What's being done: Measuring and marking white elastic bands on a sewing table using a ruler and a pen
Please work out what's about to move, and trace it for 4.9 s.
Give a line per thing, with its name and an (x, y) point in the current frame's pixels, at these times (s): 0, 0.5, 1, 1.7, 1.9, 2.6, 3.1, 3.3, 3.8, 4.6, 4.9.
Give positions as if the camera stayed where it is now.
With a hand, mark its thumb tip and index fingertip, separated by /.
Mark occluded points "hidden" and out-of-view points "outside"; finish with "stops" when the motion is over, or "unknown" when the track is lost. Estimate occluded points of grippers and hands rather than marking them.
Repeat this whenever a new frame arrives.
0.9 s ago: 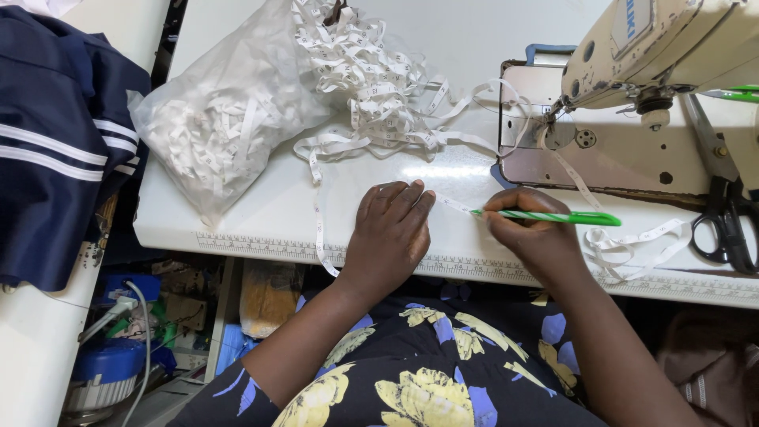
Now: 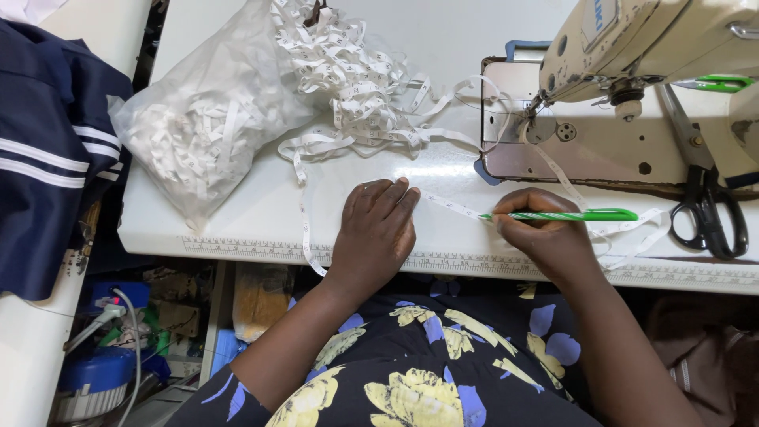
green pen: (560, 216) (573, 223) (602, 230) (615, 232) (625, 240) (638, 242) (653, 254) (585, 305) (520, 274) (482, 243) (493, 242)
long white elastic band: (451, 205) (459, 208) (468, 212) (472, 214) (478, 215) (482, 217) (486, 223) (477, 218) (457, 206) (451, 203) (468, 208)
left hand: (408, 219)/(416, 193) (409, 219)/(417, 193) (409, 220)/(418, 194) (409, 220)/(418, 194) (410, 220)/(418, 194) (409, 220)/(419, 194) (409, 218)/(419, 192) (408, 201)/(399, 175) (437, 191)/(424, 175) (442, 182)/(431, 164) (447, 218)/(457, 207)
right hand: (501, 222)/(500, 216) (512, 228)/(511, 220) (536, 236)/(536, 228) (547, 238)/(548, 232) (556, 246)/(557, 238) (564, 249)/(567, 242) (578, 245)/(575, 237) (547, 272)/(544, 260) (493, 254)/(482, 235) (472, 227)/(468, 213) (487, 229)/(478, 221)

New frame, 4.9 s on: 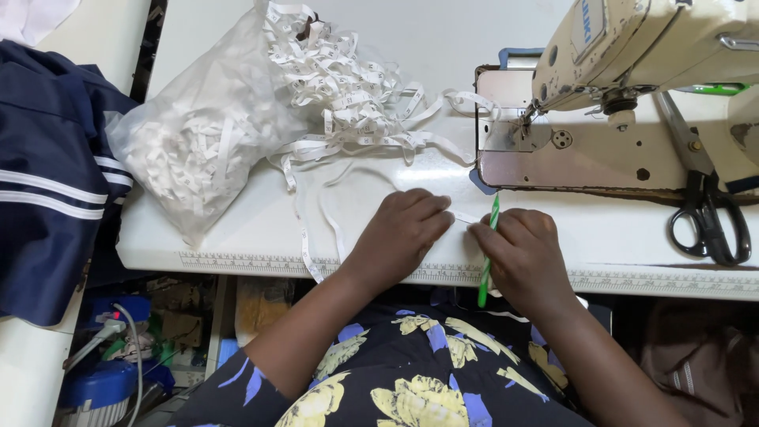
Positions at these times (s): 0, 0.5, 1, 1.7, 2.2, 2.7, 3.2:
green pen: (489, 251) (543, 213) (538, 202) (536, 218) (531, 218) (560, 226) (546, 232)
left hand: (442, 229)/(452, 217) (435, 245)/(453, 217) (434, 242)/(450, 217) (434, 242)/(449, 217) (434, 243)/(449, 219) (434, 243)/(451, 218) (451, 256)/(466, 225)
right hand: (483, 238)/(473, 231) (506, 204)/(476, 203) (481, 203)/(478, 204) (475, 220)/(478, 209) (473, 224)/(473, 219) (497, 234)/(498, 229) (491, 234)/(488, 229)

